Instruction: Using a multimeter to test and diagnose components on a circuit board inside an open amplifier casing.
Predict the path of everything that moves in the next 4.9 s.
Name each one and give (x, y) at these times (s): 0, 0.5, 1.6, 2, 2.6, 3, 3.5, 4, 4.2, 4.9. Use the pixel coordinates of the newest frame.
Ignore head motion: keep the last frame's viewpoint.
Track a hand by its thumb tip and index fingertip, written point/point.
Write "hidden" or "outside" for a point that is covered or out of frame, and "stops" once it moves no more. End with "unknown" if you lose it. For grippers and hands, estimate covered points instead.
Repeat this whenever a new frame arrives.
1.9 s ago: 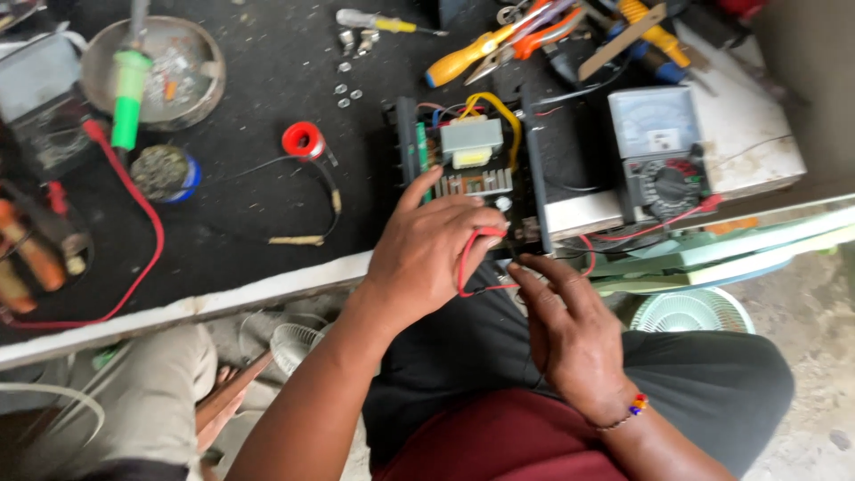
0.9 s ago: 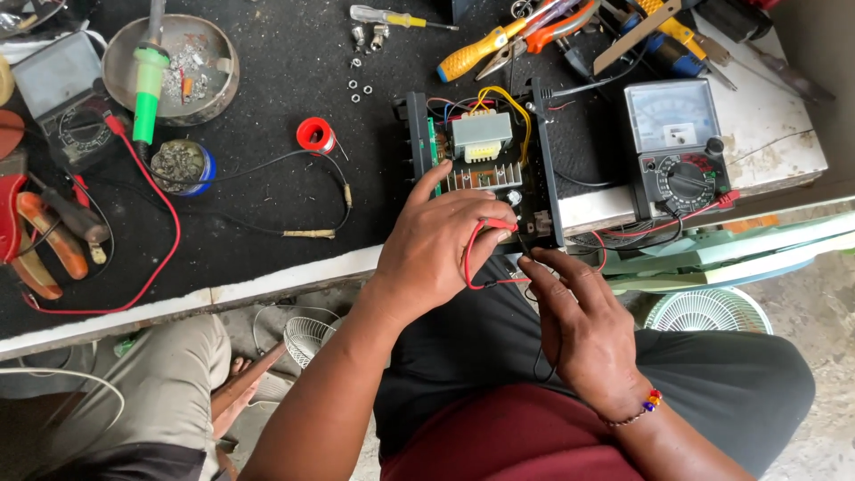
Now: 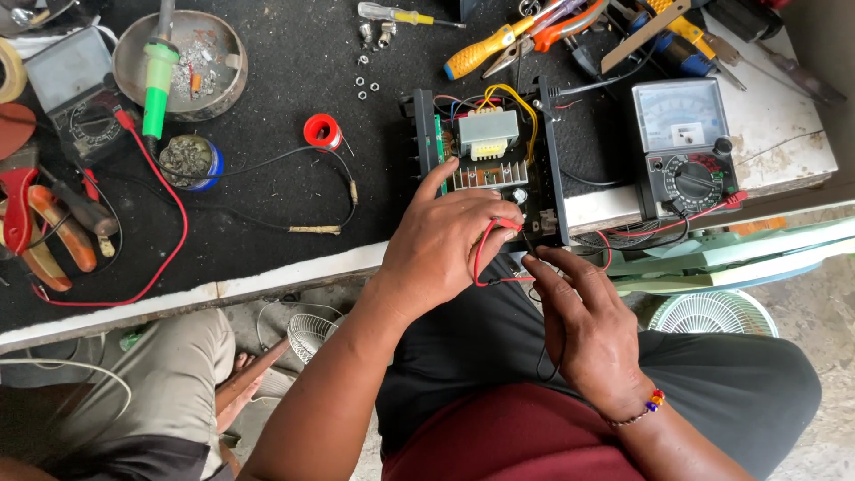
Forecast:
black multimeter probe: (532, 249) (531, 249) (532, 249) (530, 248) (567, 239) (574, 218) (556, 214) stops
right hand: (545, 283)/(529, 259) (547, 285)/(528, 259) (544, 283)/(529, 259) (544, 285)/(526, 260) (587, 256)/(578, 240) (551, 224)/(551, 213) (533, 225)/(539, 213) stops

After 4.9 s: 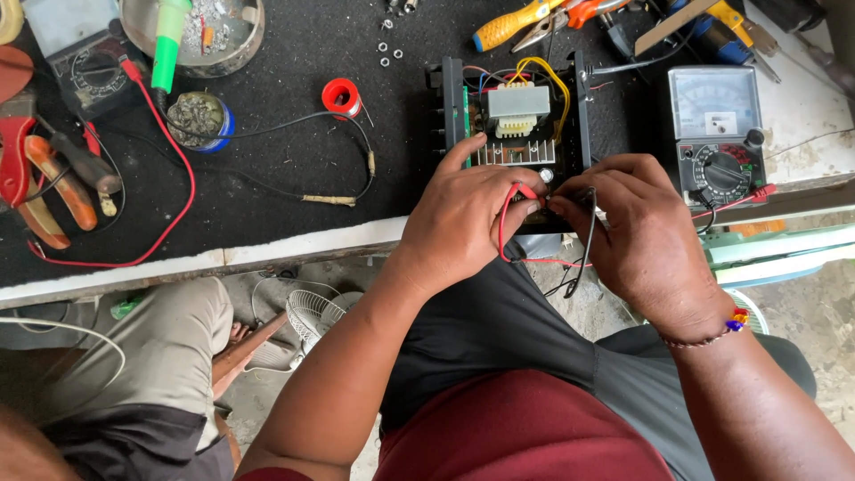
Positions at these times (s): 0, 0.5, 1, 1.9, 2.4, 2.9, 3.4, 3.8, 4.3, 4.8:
black multimeter probe: (577, 195) (577, 196) (577, 195) (574, 195) (594, 198) (585, 201) (581, 206) (577, 221) (585, 220) (591, 203)
right hand: (553, 204)/(564, 191) (555, 204)/(561, 194) (554, 203)/(562, 194) (550, 206)/(559, 194) (575, 203)/(578, 196) (564, 210)/(569, 197) (561, 213)/(567, 201) (559, 226)/(567, 203) (571, 224)/(574, 203) (583, 212)/(586, 192)

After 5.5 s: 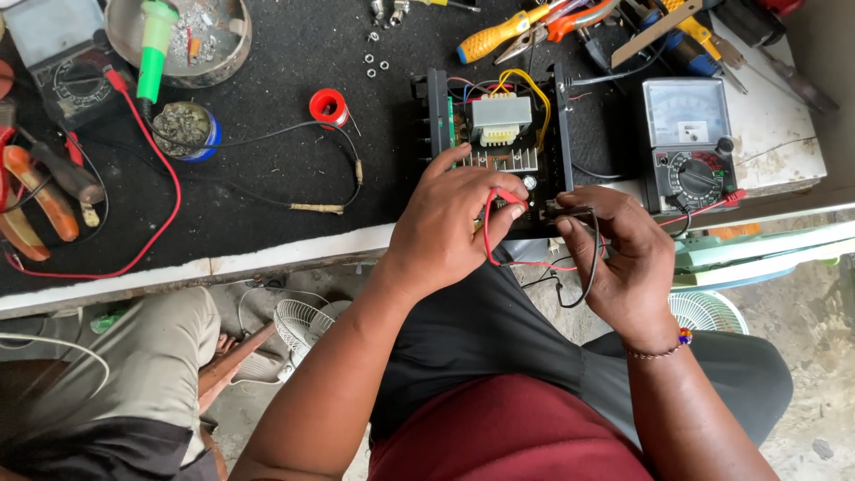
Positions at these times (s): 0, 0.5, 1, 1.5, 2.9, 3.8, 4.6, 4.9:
red multimeter probe: (509, 196) (495, 201) (547, 214) (553, 206) (825, 236) (568, 294) (641, 216) (630, 198)
black multimeter probe: (572, 210) (567, 213) (571, 217) (577, 219) (574, 220) (595, 197) (594, 191) (593, 185)
left hand: (522, 207)/(521, 191) (507, 208)/(512, 189) (568, 244)/(590, 207) (527, 250)/(581, 200) (575, 226)/(601, 199) (586, 206)/(585, 186) (592, 198)/(584, 189) (593, 196)/(582, 186)
right hand: (562, 216)/(569, 204) (559, 218)/(568, 207) (558, 219)/(568, 209) (633, 266)/(625, 265) (839, 305)/(799, 336) (568, 318)/(581, 305) (564, 257)/(604, 236) (560, 228)/(607, 220)

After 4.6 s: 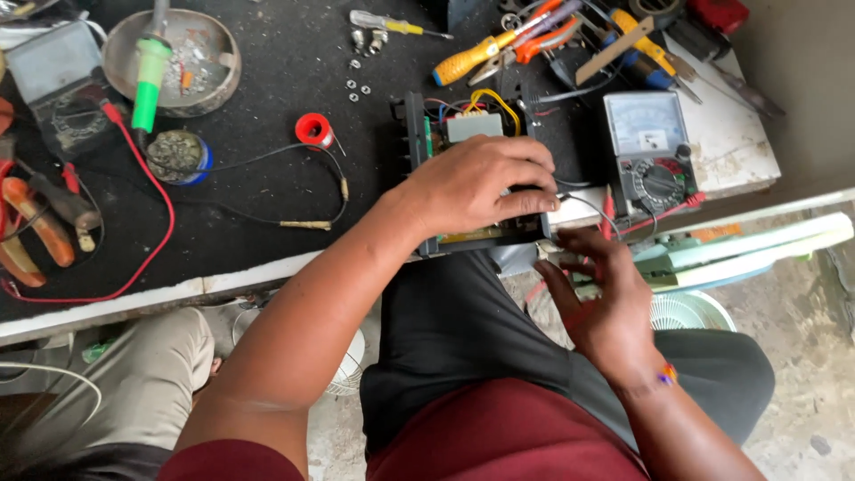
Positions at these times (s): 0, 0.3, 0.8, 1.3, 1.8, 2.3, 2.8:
red multimeter probe: (607, 218) (596, 202) (611, 182) (578, 255) (559, 234) (553, 232) (553, 231)
black multimeter probe: (561, 196) (559, 191) (577, 151) stops
left hand: (559, 203)/(553, 196) (559, 201)/(551, 193) (570, 159)/(555, 157) (571, 155)/(553, 161) (571, 154)/(555, 160) stops
right hand: (539, 259)/(574, 238) (535, 233)/(577, 224) (558, 196)/(591, 189) (583, 274)/(575, 244) (553, 238)/(552, 225) (549, 240)/(545, 218) (551, 238)/(545, 218)

